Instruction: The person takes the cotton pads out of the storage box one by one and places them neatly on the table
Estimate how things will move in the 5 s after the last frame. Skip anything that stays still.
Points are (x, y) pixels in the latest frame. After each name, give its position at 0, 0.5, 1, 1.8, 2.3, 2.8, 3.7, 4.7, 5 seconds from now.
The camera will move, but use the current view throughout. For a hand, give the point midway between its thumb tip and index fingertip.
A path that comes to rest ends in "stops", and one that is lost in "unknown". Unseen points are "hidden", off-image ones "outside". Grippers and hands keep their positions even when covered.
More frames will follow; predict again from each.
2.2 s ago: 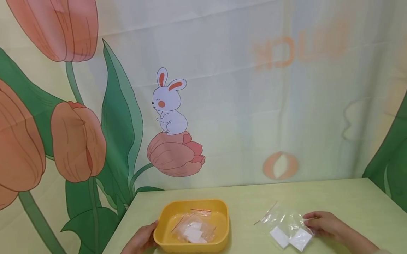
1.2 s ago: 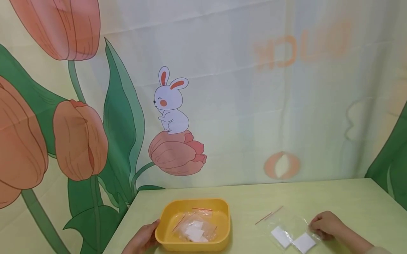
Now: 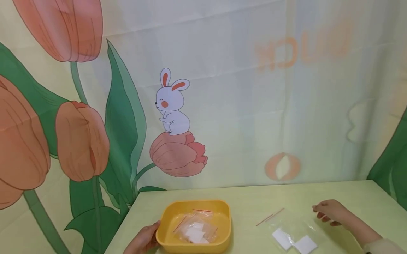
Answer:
right hand: (296, 200) (294, 178) (272, 168) (245, 165) (228, 171) (210, 178) (198, 198) (202, 214) (203, 215)

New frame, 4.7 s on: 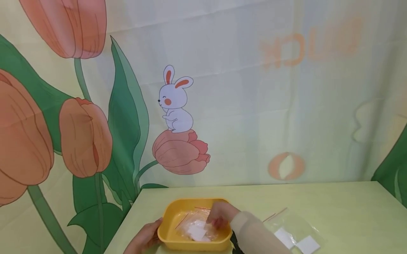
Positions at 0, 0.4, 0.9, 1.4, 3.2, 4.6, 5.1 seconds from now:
clear zip bag with white cotton pad: (195, 228) (195, 228) (194, 228) (195, 227) hidden (200, 208) (204, 212)

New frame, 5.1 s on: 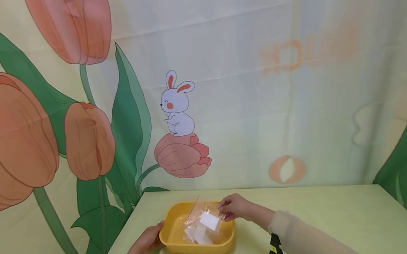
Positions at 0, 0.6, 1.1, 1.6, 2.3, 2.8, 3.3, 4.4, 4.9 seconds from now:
clear zip bag with white cotton pad: (205, 215) (226, 206) (242, 203) (262, 203) (288, 207) (302, 217) (312, 228) stops
right hand: (212, 201) (230, 196) (244, 195) (262, 196) (288, 203) (299, 212) (309, 222) unknown

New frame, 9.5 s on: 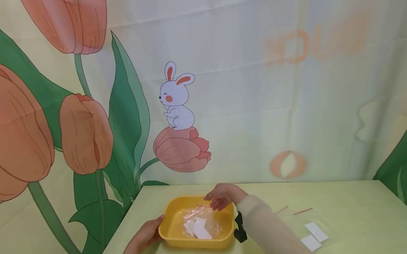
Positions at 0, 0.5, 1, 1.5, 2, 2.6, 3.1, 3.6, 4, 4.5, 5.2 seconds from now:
clear zip bag with white cotton pad: (202, 226) (202, 226) (202, 226) (202, 226) (201, 224) (202, 214) (204, 210) (209, 210) (216, 213) (237, 209) (258, 206)
right hand: (202, 192) (203, 197) (204, 201) (204, 207) (205, 210) (203, 200) (204, 197) (209, 198) (215, 199) (234, 198) (254, 196)

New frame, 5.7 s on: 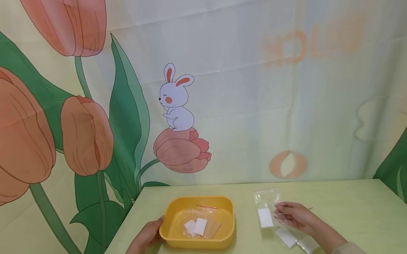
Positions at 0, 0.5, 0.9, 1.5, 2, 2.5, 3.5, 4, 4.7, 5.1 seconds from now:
clear zip bag with white cotton pad: (268, 208) (272, 212) (276, 214) (280, 215) (279, 215) stops
right hand: (263, 199) (267, 203) (270, 204) (273, 203) (273, 205) (275, 205) (280, 207) (281, 206) (280, 201) (276, 192)

